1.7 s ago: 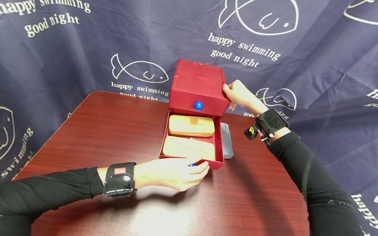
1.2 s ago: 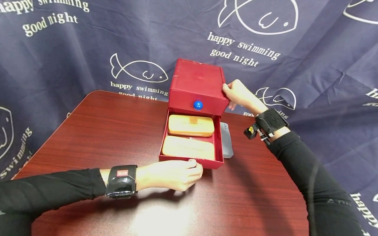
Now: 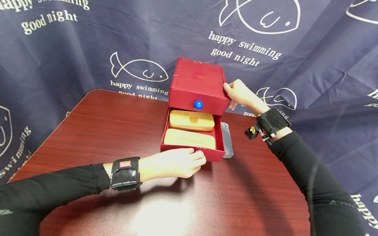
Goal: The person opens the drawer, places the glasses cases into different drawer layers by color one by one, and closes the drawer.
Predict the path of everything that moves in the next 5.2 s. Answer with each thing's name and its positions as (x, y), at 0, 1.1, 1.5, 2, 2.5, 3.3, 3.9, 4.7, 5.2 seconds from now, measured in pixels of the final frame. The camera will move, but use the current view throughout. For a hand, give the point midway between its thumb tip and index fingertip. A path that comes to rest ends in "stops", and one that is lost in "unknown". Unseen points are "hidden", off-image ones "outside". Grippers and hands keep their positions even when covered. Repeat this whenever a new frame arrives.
red drawer with blue knob: (193, 145) (195, 134) (195, 128) (195, 126) (195, 123) (195, 121) stops
left hand: (197, 162) (195, 149) (193, 141) (193, 138) (193, 131) (194, 126) (195, 126) (195, 137) (193, 137)

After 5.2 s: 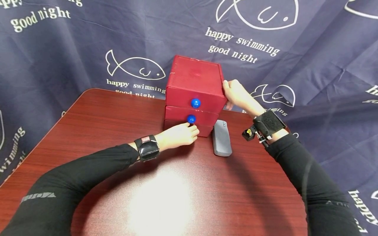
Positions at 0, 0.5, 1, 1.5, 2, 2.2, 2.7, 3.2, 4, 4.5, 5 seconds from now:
red drawer with blue knob: (189, 130) (189, 130) (189, 129) (189, 130) (188, 132) (188, 132) (188, 134) (187, 136) (187, 139) stops
left hand: (191, 136) (191, 136) (191, 135) (191, 135) (189, 141) (189, 142) (189, 146) (189, 152) (187, 157) (187, 159) (186, 161)

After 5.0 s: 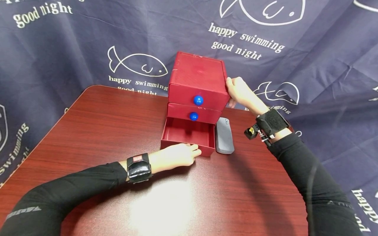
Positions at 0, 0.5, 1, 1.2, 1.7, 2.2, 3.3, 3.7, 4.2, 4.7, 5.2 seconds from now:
left hand: (188, 159) (189, 158) (188, 159) (188, 160) (188, 160) (189, 161) (192, 160) (195, 144) (195, 92) (175, 65) (172, 71)
right hand: (225, 85) (225, 85) (224, 85) (224, 85) (225, 85) (225, 86) (225, 85) (225, 86) (227, 85) (235, 89) (233, 105)

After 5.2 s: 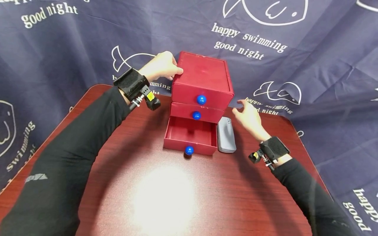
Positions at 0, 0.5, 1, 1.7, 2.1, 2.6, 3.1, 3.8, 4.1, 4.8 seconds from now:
gray glasses case: (226, 135) (226, 135) (226, 135) (225, 135) (227, 135) (230, 136) (232, 137) (238, 140) (240, 135) (260, 109)
right hand: (235, 105) (228, 119) (224, 126) (223, 135) (224, 136) (226, 137) (227, 136) (234, 140) (237, 134) (253, 108)

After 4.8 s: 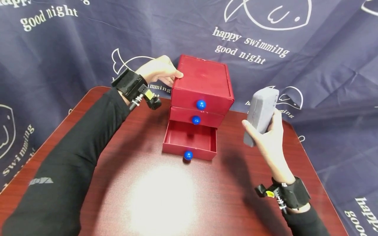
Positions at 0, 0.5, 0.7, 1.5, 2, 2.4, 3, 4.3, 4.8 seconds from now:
gray glasses case: (260, 116) (251, 103) (229, 99) (194, 116) (186, 125) (182, 130) (186, 136) (192, 140) (193, 142)
right hand: (254, 114) (241, 104) (225, 104) (188, 119) (180, 128) (175, 132) (182, 138) (187, 142) (187, 146)

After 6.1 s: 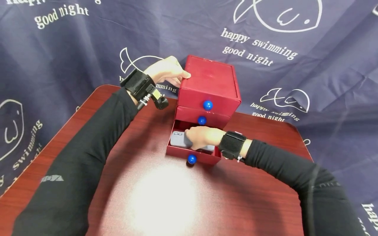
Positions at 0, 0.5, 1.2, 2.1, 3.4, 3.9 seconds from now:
right hand: (189, 146) (189, 145) (188, 144) (188, 142) (182, 162) (185, 164)

